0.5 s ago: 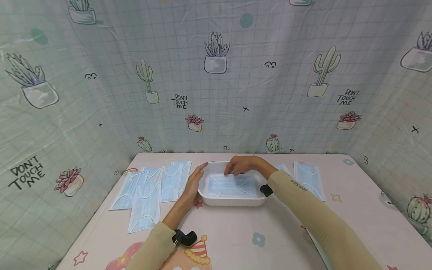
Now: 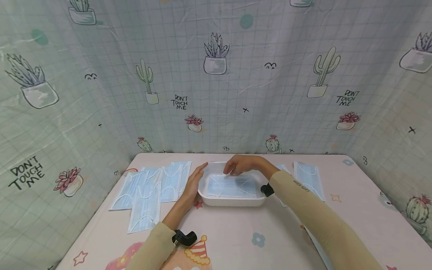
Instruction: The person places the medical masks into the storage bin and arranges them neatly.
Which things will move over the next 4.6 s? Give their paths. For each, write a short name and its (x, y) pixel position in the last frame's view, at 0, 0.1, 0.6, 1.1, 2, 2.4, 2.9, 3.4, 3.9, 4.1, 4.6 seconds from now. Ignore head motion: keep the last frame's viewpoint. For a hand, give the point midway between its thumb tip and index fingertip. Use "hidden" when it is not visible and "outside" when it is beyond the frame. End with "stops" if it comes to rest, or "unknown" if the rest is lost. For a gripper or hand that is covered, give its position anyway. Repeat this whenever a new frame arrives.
right hand: (229, 176) (229, 175) (233, 169) (257, 165) (308, 168) (320, 173) (325, 179) (322, 182) (321, 185) (323, 185) (325, 184)

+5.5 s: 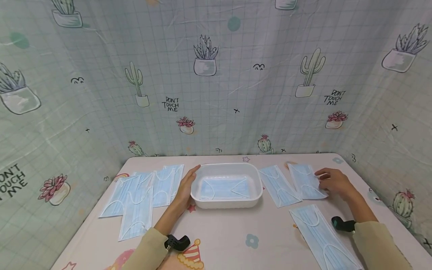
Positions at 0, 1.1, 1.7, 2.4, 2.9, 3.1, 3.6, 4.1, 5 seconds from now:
light blue medical mask: (307, 181) (313, 184) (312, 184) (314, 183) (315, 181) (316, 179) (318, 174) (318, 172) (314, 168)
right hand: (319, 182) (319, 178) (314, 178) (312, 178) (313, 177) (315, 175) (316, 170) (316, 166) (312, 162)

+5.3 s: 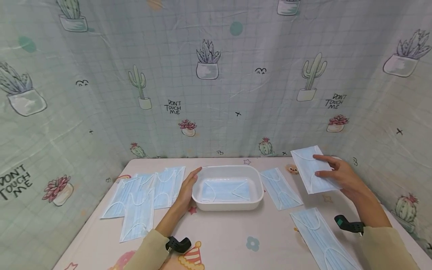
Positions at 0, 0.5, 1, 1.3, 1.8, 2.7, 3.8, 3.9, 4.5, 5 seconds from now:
light blue medical mask: (315, 170) (311, 162) (295, 156) (281, 156) (262, 157) (239, 169) (226, 186) stops
right hand: (313, 162) (309, 156) (292, 151) (278, 151) (260, 153) (236, 165) (220, 183) (220, 184) (222, 183) (224, 181)

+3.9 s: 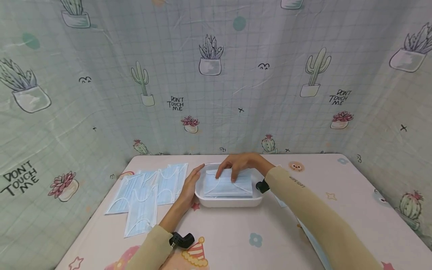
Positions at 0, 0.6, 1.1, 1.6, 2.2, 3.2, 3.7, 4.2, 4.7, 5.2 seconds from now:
right hand: (223, 180) (225, 180) (226, 178) (226, 177) (225, 177) (223, 175) (231, 167) (258, 163) (283, 168) (304, 181)

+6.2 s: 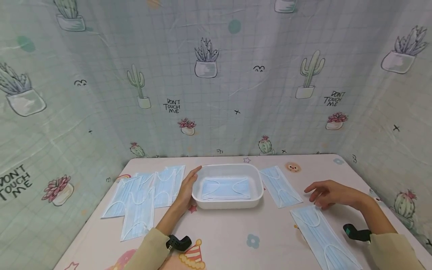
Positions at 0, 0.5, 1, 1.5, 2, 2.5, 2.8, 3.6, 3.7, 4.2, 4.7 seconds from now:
light blue medical mask: (323, 239) (323, 239) (319, 225) (317, 220) (313, 218) (310, 211) (308, 204) (305, 196) (306, 195) (309, 192) (308, 187)
right hand: (310, 199) (310, 203) (311, 193) (309, 192) (309, 192) (308, 190) (307, 188) (306, 186) (306, 185) (310, 180) (309, 176)

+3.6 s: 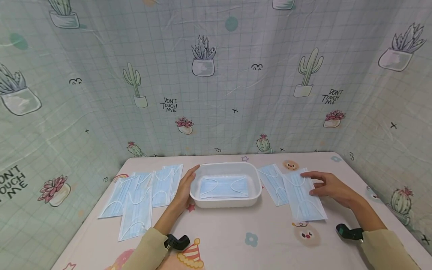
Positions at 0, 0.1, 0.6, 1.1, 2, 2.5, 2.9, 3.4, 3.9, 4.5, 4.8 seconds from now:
light blue medical mask: (303, 194) (304, 193) (307, 190) (306, 186) (306, 183) (300, 176) (289, 168) (273, 159) (256, 158) (238, 167) (234, 173)
right hand: (304, 185) (304, 183) (308, 178) (307, 175) (308, 172) (301, 163) (289, 155) (272, 148) (255, 146) (233, 156) (226, 164)

